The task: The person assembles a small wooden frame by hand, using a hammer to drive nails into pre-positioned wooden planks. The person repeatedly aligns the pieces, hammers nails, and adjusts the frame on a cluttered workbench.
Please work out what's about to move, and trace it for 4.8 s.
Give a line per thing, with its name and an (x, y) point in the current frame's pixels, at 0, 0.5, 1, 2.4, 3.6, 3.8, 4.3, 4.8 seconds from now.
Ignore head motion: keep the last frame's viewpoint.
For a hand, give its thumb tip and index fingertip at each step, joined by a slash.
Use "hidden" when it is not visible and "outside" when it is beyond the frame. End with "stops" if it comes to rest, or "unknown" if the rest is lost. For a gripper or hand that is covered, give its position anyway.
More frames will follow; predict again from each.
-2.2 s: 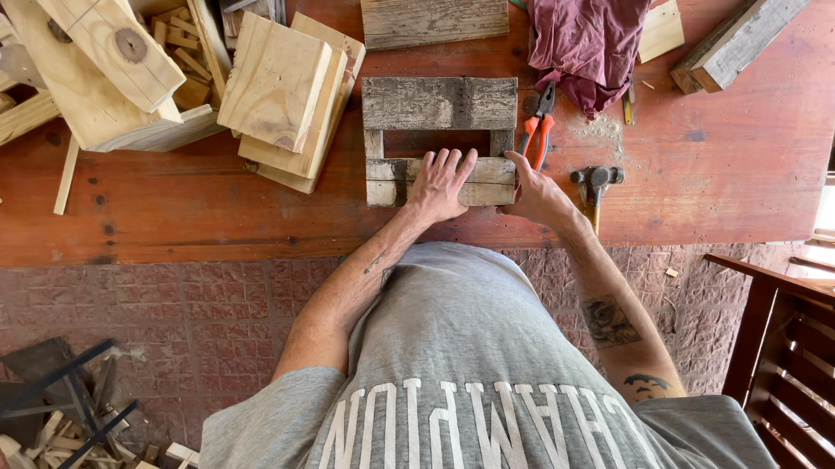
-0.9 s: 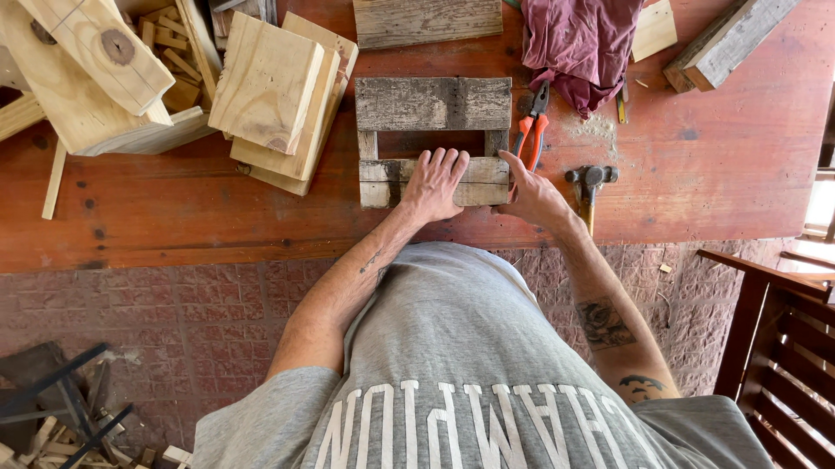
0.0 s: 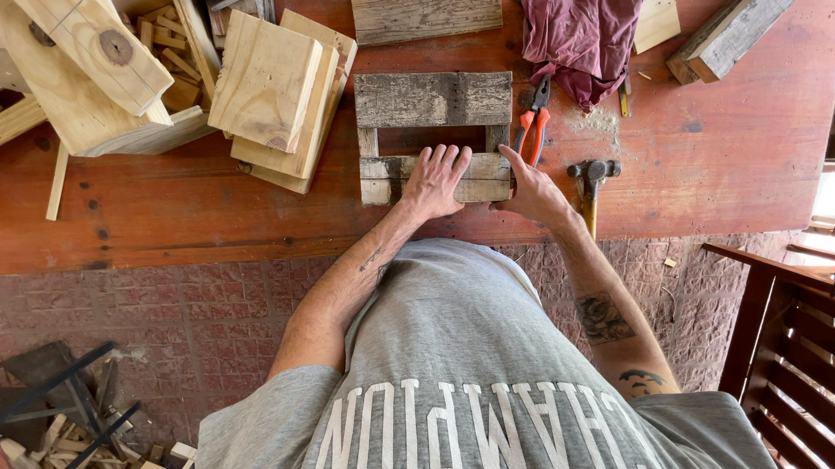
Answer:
ball-peen hammer with yellow handle: (592, 190) (592, 190) (592, 190) (592, 190) (590, 192) (592, 193) (544, 199) (523, 195)
left hand: (456, 207)/(470, 150) (396, 207)/(392, 144) (364, 208)/(372, 154) (363, 210)/(374, 155) (486, 207)/(478, 146) (484, 206)/(479, 147) stops
right hand: (494, 209)/(499, 146) (496, 210)/(500, 146) (495, 208)/(501, 144) (497, 207)/(502, 144) (579, 187)/(599, 181) (574, 213)/(597, 212) (539, 208)/(539, 222) (522, 205)/(525, 220)

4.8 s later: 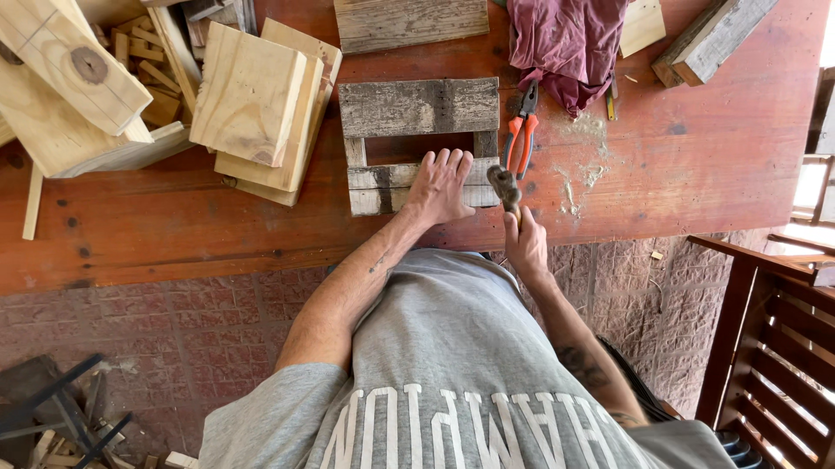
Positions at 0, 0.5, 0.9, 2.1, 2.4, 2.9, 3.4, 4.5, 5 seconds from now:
ball-peen hammer with yellow handle: (511, 202) (525, 180) (525, 177) (592, 197) (593, 199) (590, 196) (585, 198) (574, 201) (574, 201)
small steel nail: hidden hidden hidden hidden hidden hidden (358, 140) (345, 216) (349, 215)
left hand: (467, 211)/(464, 155) (468, 210)/(465, 154) (467, 212)/(462, 155) outside outside outside (350, 127)/(360, 126) (340, 219)/(342, 211) (341, 213)/(345, 216)
right hand: (510, 211)/(514, 226) (525, 194)/(516, 224) (530, 193)/(523, 221) (578, 209)/(597, 204) (577, 206)/(598, 200) (575, 202)/(594, 197) (570, 205)/(599, 191) (362, 218)/(349, 161) (350, 219)/(343, 162)

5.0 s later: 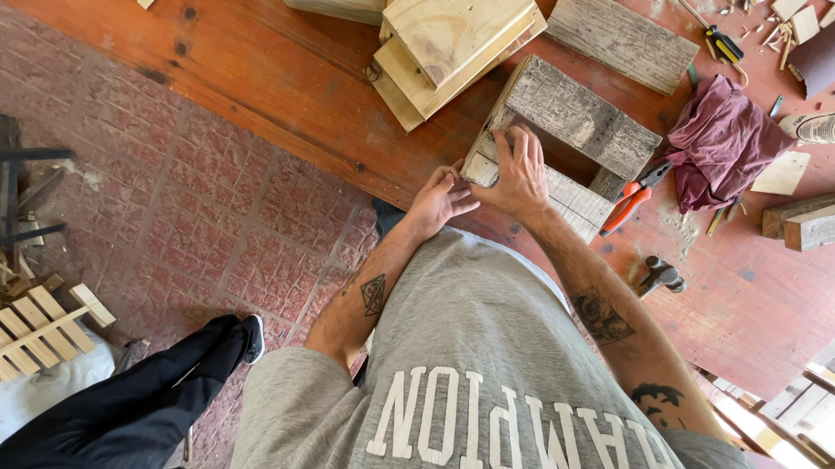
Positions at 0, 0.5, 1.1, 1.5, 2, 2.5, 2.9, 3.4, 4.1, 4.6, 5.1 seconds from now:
ball-peen hammer with yellow handle: (651, 283) (651, 283) (651, 283) (651, 283) (651, 283) (651, 283) (651, 283) (650, 289) (509, 203) (504, 193) (505, 191)
small steel nail: (459, 180) (460, 180) (476, 166) (476, 167) (476, 166) (475, 168) (478, 168) (478, 170) (477, 170) (470, 167) (471, 168)
left hand: (453, 173)/(456, 179) (451, 168)/(453, 174) (477, 168)/(477, 163) (476, 170)/(476, 167) (473, 169)/(477, 168) (472, 169)/(476, 169) (474, 171)/(478, 169) (474, 172)/(478, 170) (475, 174)/(475, 169) stops
right hand: (465, 184)/(493, 132) (463, 185)/(492, 131) (470, 191)/(492, 132) (469, 190)/(492, 130) (470, 191)/(492, 130) (470, 192)/(493, 131) (569, 193)/(596, 161) (627, 292)/(643, 302) (516, 215)/(525, 223) (504, 204)/(515, 213) (505, 204)/(514, 213)

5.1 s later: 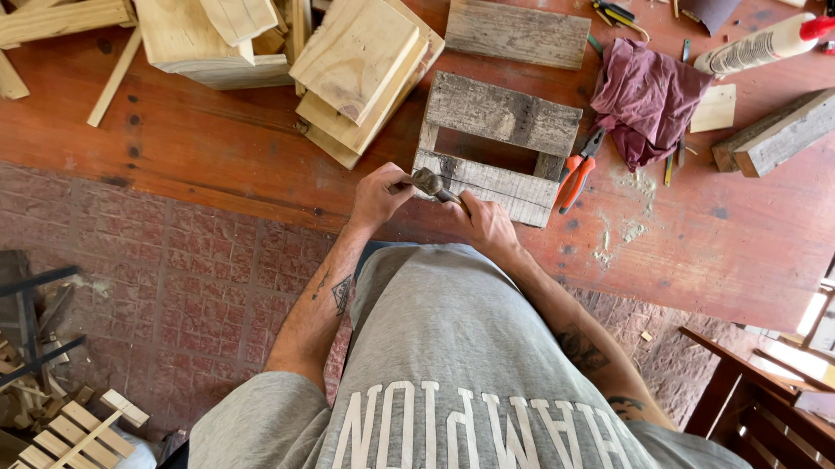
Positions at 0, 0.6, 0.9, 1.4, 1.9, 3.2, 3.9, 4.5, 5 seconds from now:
ball-peen hammer with yellow handle: (447, 197) (471, 197) (462, 198) (443, 207) (430, 205) (440, 223) (440, 215) (534, 244) (603, 250)
left hand: (417, 188)/(412, 184) (424, 190)/(424, 132) (420, 196)/(440, 135) (416, 199)/(441, 135) (414, 202)/(441, 137) (413, 200)/(440, 136) (413, 200)/(441, 136) (419, 185)/(437, 130) (416, 195)/(428, 132)
right hand: (451, 209)/(465, 214) (472, 205)/(483, 221) (462, 205)/(472, 224) (438, 219)/(446, 236) (429, 209)/(432, 229) (420, 214)/(423, 225) (423, 214)/(426, 230) (521, 253)/(510, 264) (588, 252)/(600, 265)

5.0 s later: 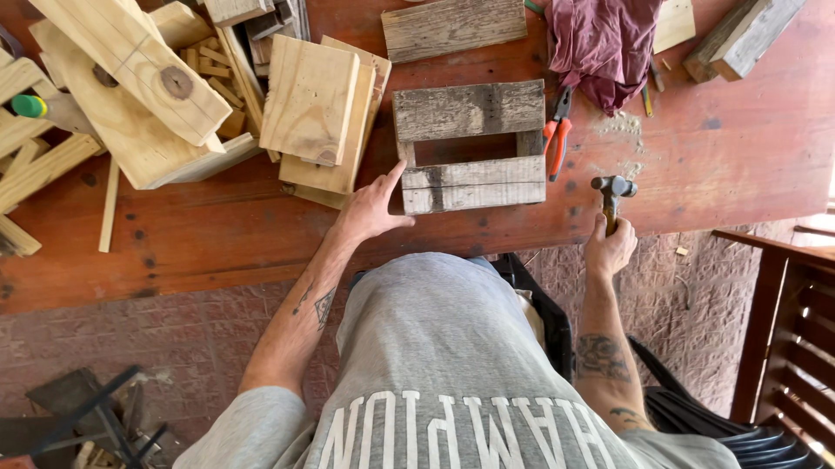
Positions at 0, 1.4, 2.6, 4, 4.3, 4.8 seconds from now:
ball-peen hammer with yellow handle: (612, 206) (620, 182) (620, 182) (476, 179) (451, 182) (451, 176)
left hand: (416, 221)/(407, 159) outside (414, 181)/(411, 179) stops
right hand: (598, 212)/(613, 220) (552, 216)/(581, 179) (553, 219)/(577, 180) (482, 193)/(494, 198) (456, 196)/(471, 196) (453, 190)/(471, 192)

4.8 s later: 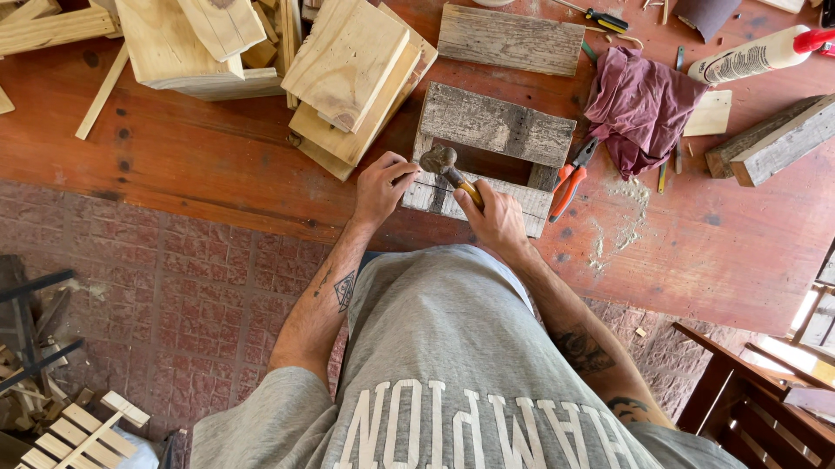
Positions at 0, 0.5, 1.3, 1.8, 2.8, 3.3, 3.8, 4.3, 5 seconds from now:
ball-peen hammer with yellow handle: (458, 180) (451, 188) (449, 187) (459, 184) (447, 193) (453, 189) (462, 202) (432, 200) (431, 197)
left hand: (415, 170)/(417, 172) (416, 171)/(415, 173) (413, 169)/(414, 171) (415, 170)/(416, 170) (419, 219)/(426, 150) stops
right hand: (456, 194)/(473, 202) (451, 202)/(468, 207) (449, 201)/(465, 205) (456, 198)/(472, 205) (444, 206)/(461, 210) (443, 203)/(459, 214) (434, 208)/(444, 221) (423, 214)/(431, 229) (418, 210)/(425, 224)

